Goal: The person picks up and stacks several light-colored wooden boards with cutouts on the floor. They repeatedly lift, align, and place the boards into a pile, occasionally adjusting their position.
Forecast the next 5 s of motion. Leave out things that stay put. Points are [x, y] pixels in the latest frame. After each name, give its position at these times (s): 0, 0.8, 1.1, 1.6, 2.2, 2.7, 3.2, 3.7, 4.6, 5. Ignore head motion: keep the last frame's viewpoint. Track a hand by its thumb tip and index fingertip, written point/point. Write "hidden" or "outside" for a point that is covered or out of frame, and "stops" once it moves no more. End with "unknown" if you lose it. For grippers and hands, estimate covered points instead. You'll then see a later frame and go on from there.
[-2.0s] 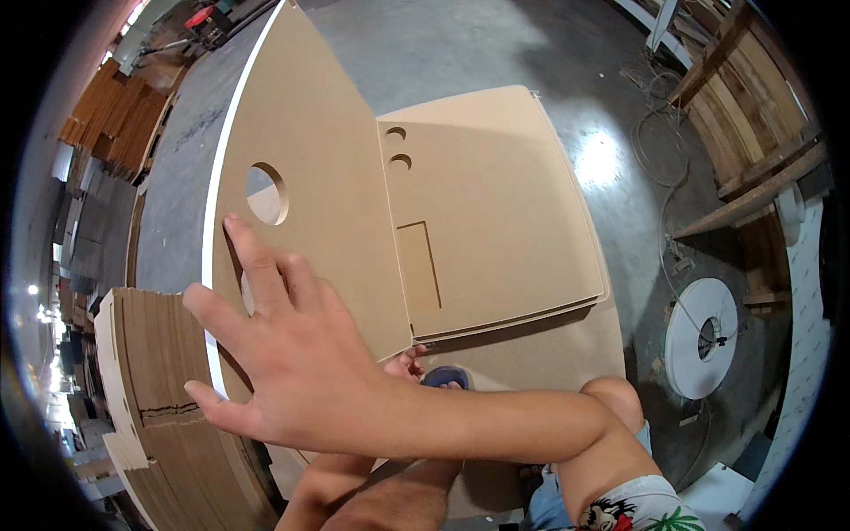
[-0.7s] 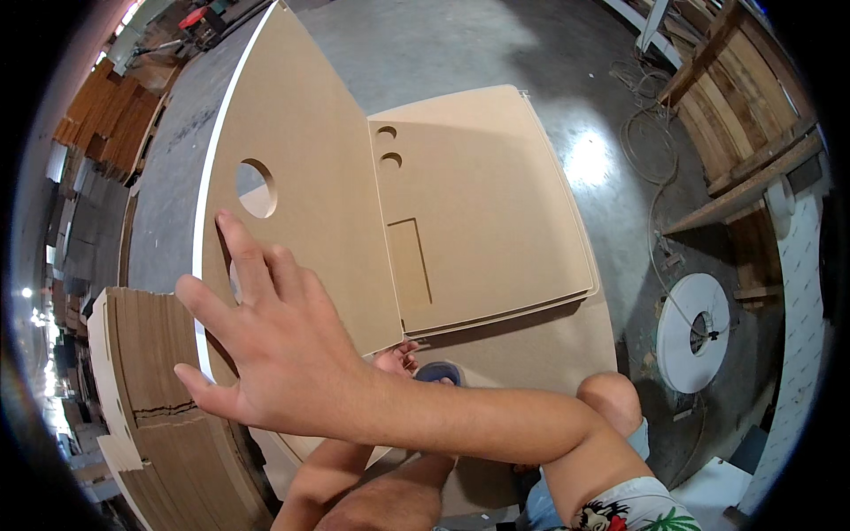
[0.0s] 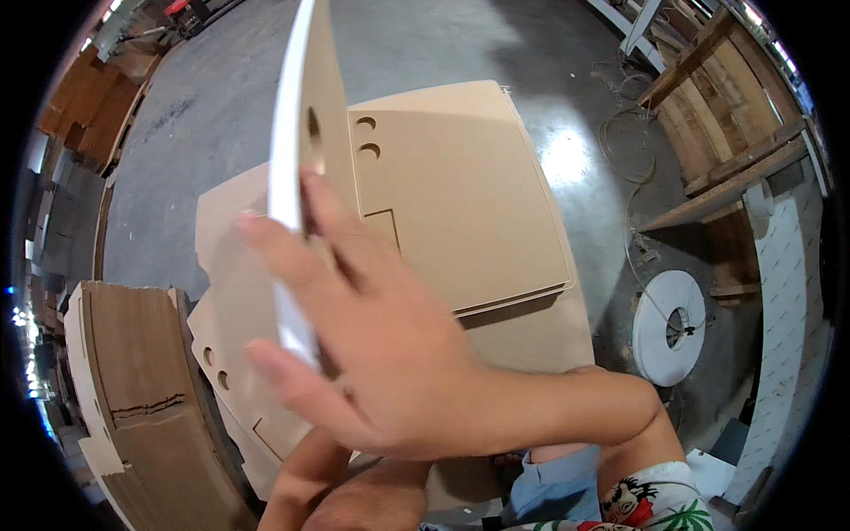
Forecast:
light wooden board with cutouts: [325, 166] [456, 196] [451, 203] stops
right hand: [271, 347]/[276, 216] [586, 227]/[573, 232] [573, 229]/[556, 238] [571, 235]/[553, 241] [566, 242]/[561, 243] [565, 244]/[559, 246] [563, 240]/[556, 240] [565, 232]/[556, 237] [568, 235]/[565, 234] [563, 253]/[564, 238]

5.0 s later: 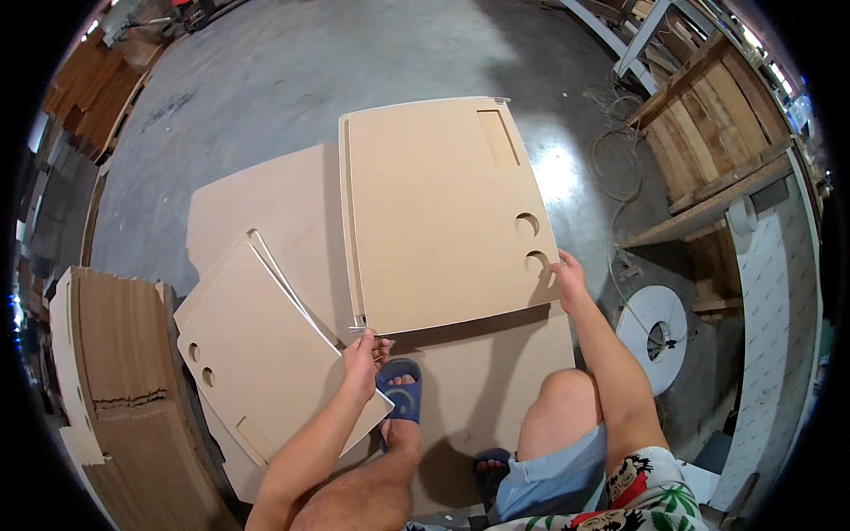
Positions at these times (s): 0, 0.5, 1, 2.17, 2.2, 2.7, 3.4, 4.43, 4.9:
light wooden board with cutouts: [449, 212] [451, 211] [452, 211] [445, 222] [446, 221] [447, 219] [407, 233] stops
light wooden board with cutouts: [274, 349] [274, 349] [274, 349] [274, 349] [274, 349] [274, 349] [274, 349] [276, 366] [282, 280]
left hand: [368, 329]/[379, 337] [371, 328]/[379, 338] [369, 328]/[381, 334] [373, 328]/[381, 334] [374, 328]/[382, 334] [375, 328]/[384, 336] [251, 367]/[247, 367] [250, 455]/[260, 450] [236, 381]/[247, 377]
right hand: [553, 265]/[554, 251] [553, 264]/[552, 255] [552, 262]/[551, 256] [562, 257]/[560, 257] [562, 257]/[560, 257] [561, 259]/[559, 260] [455, 294]/[449, 284] [350, 376]/[356, 371] [381, 294]/[382, 285]

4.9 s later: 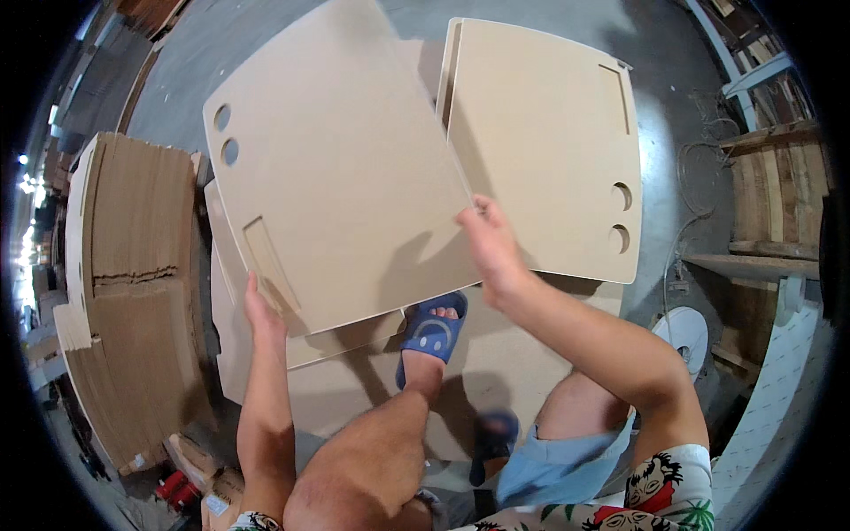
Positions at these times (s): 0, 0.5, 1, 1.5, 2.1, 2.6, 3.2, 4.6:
light wooden board with cutouts: [339, 170] [514, 129] [543, 142] [534, 140] [531, 145] [525, 147] [533, 148] [538, 146]
left hand: [253, 274]/[265, 271] [404, 181]/[406, 178] [455, 188]/[454, 179] [448, 176]/[446, 172] [437, 167]/[442, 178] [435, 165]/[444, 174] [436, 199]/[439, 204] [439, 167]/[438, 169]
right hand: [460, 213]/[459, 203] [642, 198]/[626, 198] [665, 213]/[640, 214] [656, 205]/[631, 210] [644, 206]/[626, 213] [647, 201]/[641, 205] [631, 214]/[628, 221] [628, 209]/[624, 220]

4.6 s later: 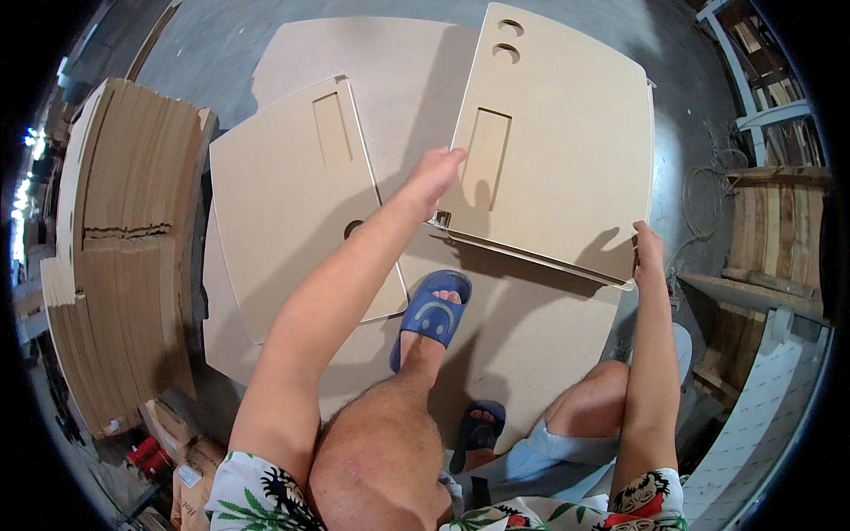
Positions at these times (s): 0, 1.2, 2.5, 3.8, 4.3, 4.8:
left hand: [461, 152]/[457, 154] [476, 150]/[474, 158] [473, 151]/[475, 159] [255, 262]/[238, 263] [246, 312]/[245, 313] [224, 310]/[234, 311]
right hand: [635, 220]/[629, 230] [651, 212]/[629, 215] [639, 216]/[630, 219] [480, 247]/[465, 227] [366, 311]/[395, 266] [364, 272]/[385, 265]

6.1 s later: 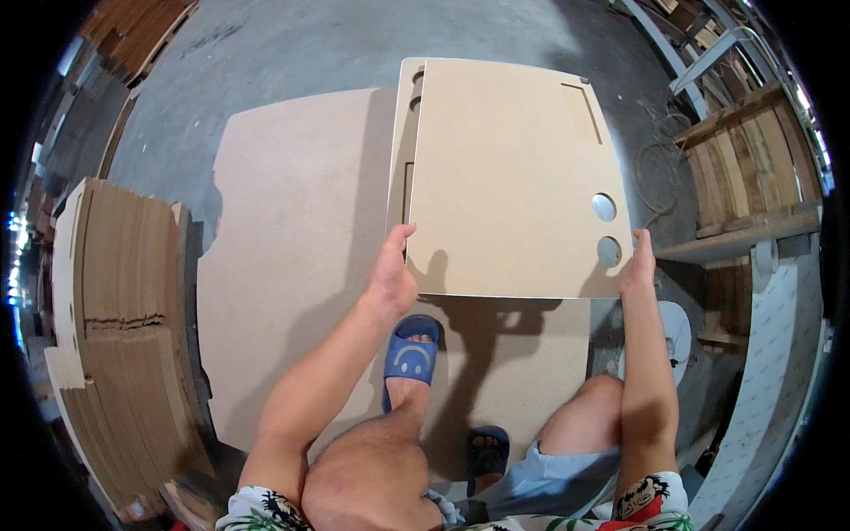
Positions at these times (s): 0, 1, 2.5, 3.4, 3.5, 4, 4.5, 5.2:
light wooden board with cutouts: [518, 179] [500, 171] [503, 182] [507, 185] [509, 184] [506, 186] [504, 181] [492, 183]
left hand: [408, 225]/[427, 226] [408, 223]/[422, 225] [399, 233]/[410, 232] [402, 235]/[413, 236] [400, 235]/[411, 235] [371, 230]/[367, 208] [405, 297]/[392, 246] [412, 289]/[401, 250]
right hand: [635, 228]/[619, 230] [613, 219]/[591, 226] [601, 224]/[590, 230] [603, 226]/[593, 235] [603, 228]/[594, 236] [609, 233]/[605, 238] [602, 228]/[595, 233] [600, 227]/[594, 227]

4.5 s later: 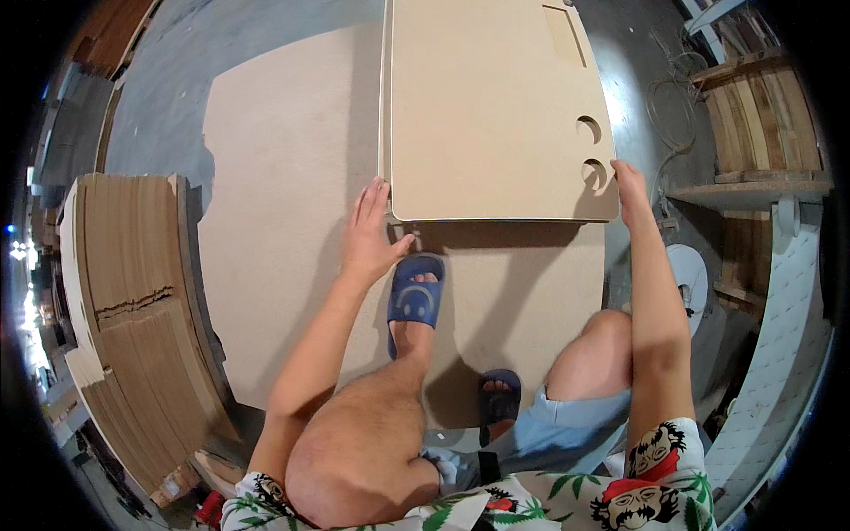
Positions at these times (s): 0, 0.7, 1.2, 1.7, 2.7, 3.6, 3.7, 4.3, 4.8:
light wooden board with cutouts: [502, 106] [487, 108] [489, 105] [488, 105] [500, 99] [478, 114] [479, 113] [480, 114] [493, 110]
left hand: [403, 235]/[384, 183] [410, 227]/[395, 186] [416, 227]/[393, 181] [411, 227]/[393, 181] [411, 225]/[395, 184] [388, 204]/[381, 190] [388, 205]/[380, 190] [400, 224]/[396, 187] [385, 219]/[384, 201]

